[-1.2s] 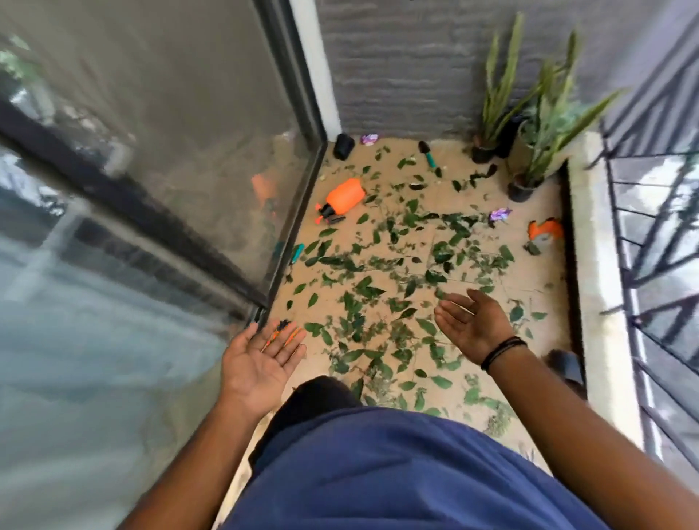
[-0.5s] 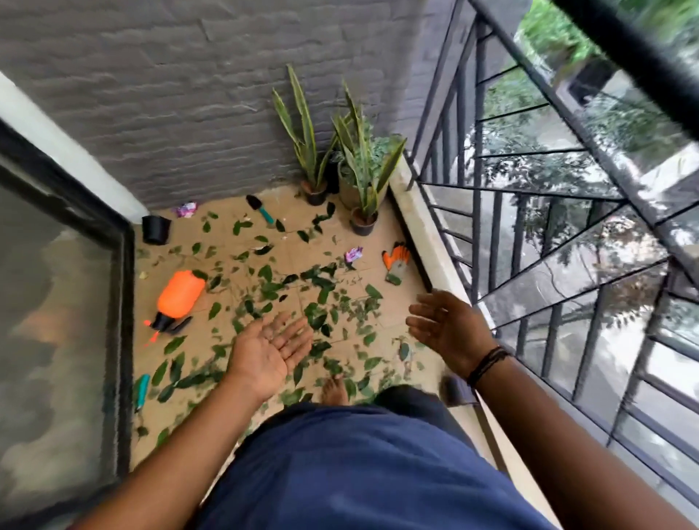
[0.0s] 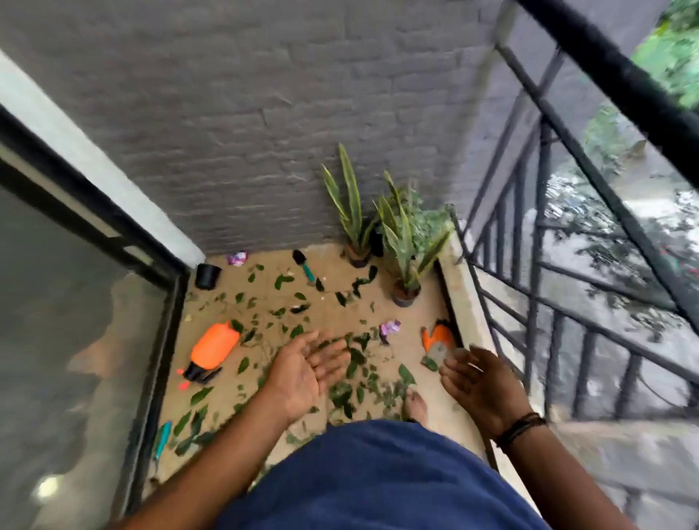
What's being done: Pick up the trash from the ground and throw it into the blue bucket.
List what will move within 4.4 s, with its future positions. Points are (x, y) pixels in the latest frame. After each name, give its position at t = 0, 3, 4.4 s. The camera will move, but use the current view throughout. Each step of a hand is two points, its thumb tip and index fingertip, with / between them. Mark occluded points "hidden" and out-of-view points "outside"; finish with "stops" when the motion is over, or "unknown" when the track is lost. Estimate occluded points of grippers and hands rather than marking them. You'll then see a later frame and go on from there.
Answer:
crumpled purple snack wrapper: (390, 328) (375, 317) (336, 347)
white and red paper scrap: hidden (294, 303) (314, 297)
left hand: (319, 331)/(335, 334) (344, 338)/(344, 323) (314, 300)/(311, 291)
right hand: (465, 342)/(455, 351) (371, 318)/(387, 333) (332, 333)/(329, 316)

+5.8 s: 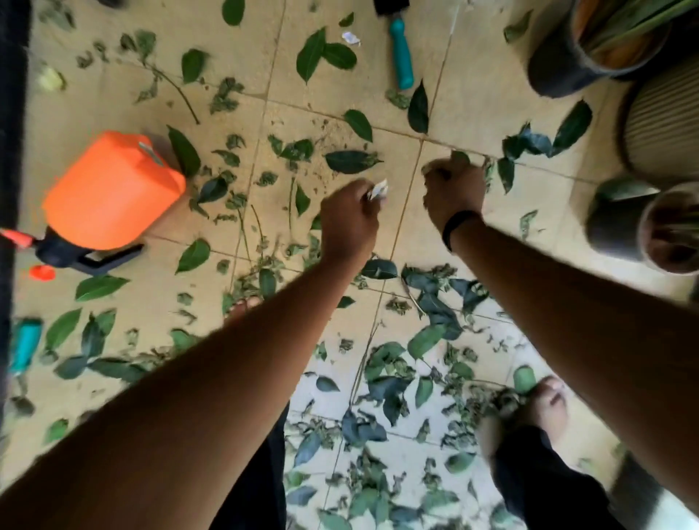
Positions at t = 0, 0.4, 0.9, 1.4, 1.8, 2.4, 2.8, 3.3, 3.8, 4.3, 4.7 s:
crumpled purple snack wrapper: hidden (535, 524) hidden hidden hidden hidden hidden outside outside outside outside

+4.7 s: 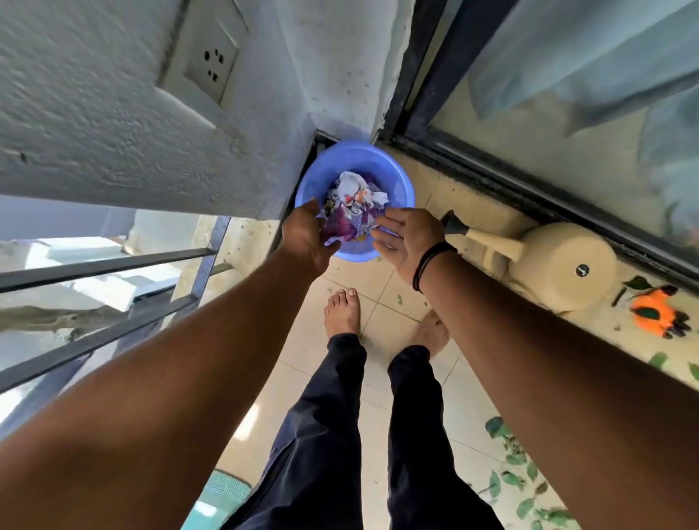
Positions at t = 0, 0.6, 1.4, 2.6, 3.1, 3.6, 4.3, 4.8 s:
left hand: (320, 201)/(332, 205) (324, 240)/(333, 231) unknown
right hand: (397, 215)/(380, 217) (605, 260)/(575, 262) unknown

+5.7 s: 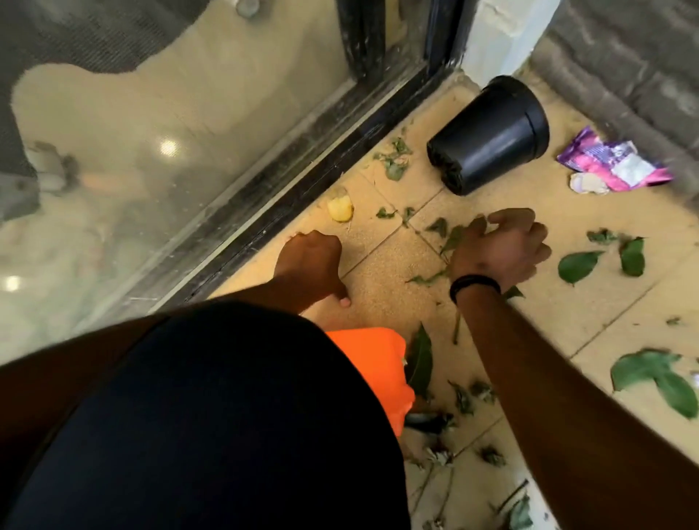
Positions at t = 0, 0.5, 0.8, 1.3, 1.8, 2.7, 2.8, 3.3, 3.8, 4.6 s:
yellowish crumpled scrap: (341, 208) (336, 206) (367, 209) (612, 263) (652, 349) (676, 302) (696, 305) stops
small white paper scrap: (695, 379) (695, 379) (695, 379) (695, 379) (695, 379) (695, 379) (695, 379) outside (679, 319) (679, 319)
left hand: (353, 306)/(329, 268) (351, 303)/(335, 258) (349, 303)/(332, 261) (407, 285)/(385, 254) (561, 258)/(569, 222) (518, 288)/(536, 230) (519, 288)/(538, 232) (519, 288)/(536, 231) (523, 288)/(550, 235) (526, 291)/(541, 234)
right hand: (468, 219)/(479, 214) (346, 210)/(348, 204) (383, 205)/(385, 210) (639, 261)/(633, 272) (689, 369)/(689, 363) outside outside outside outside outside

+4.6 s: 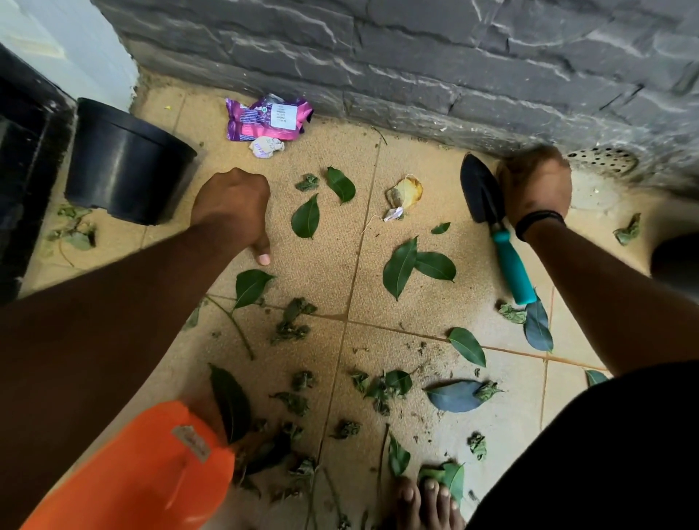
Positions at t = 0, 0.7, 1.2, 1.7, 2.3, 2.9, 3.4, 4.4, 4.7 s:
purple and pink biscuit wrapper: (268, 118) (268, 118) (268, 118) (268, 118) (268, 118) (304, 119) (271, 109) hidden hidden
yellowish crumpled scrap: (404, 192) (414, 182) (422, 174) (403, 229) (410, 228) (424, 214) (417, 238) hidden hidden
small white paper scrap: (393, 213) (401, 213) (432, 181) (397, 215) (408, 213) (423, 202) (410, 227) hidden hidden
crumpled white paper piece: (265, 146) (265, 146) (265, 146) (270, 146) (309, 138) (447, 235) (443, 260) hidden hidden
left hand: (274, 271)/(253, 214) (269, 270)/(244, 212) (270, 267)/(246, 215) (260, 172)/(258, 145) (305, 148)/(308, 155) (297, 133)/(311, 114) (263, 118)/(257, 108) unknown
right hand: (507, 162)/(509, 168) (389, 214)/(381, 202) (430, 167)/(434, 153) (414, 196)/(379, 207) (435, 188)/(391, 202) (451, 186)/(404, 186) (447, 199)/(392, 216) unknown

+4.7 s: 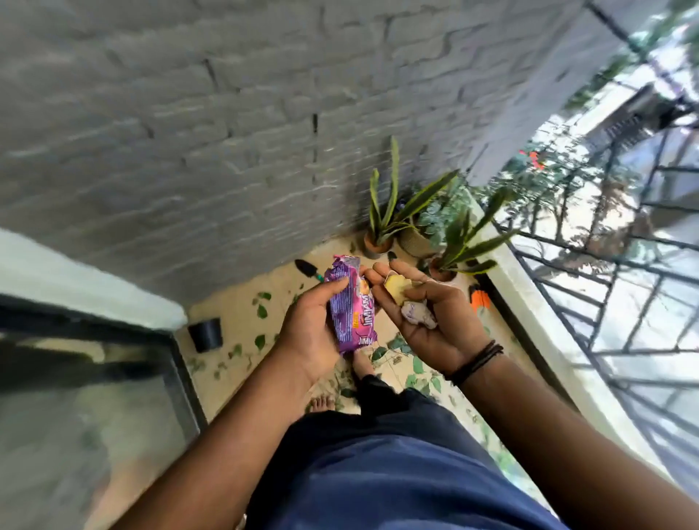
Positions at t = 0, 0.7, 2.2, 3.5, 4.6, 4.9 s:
purple and pink biscuit wrapper: (351, 306) outside hidden hidden outside outside
yellowish crumpled scrap: (398, 287) outside outside hidden outside outside
crumpled white paper piece: (418, 314) outside outside hidden outside outside
left hand: (346, 282)/(362, 275) outside/(656, 526) outside unknown
right hand: (401, 297)/(384, 267) outside outside unknown

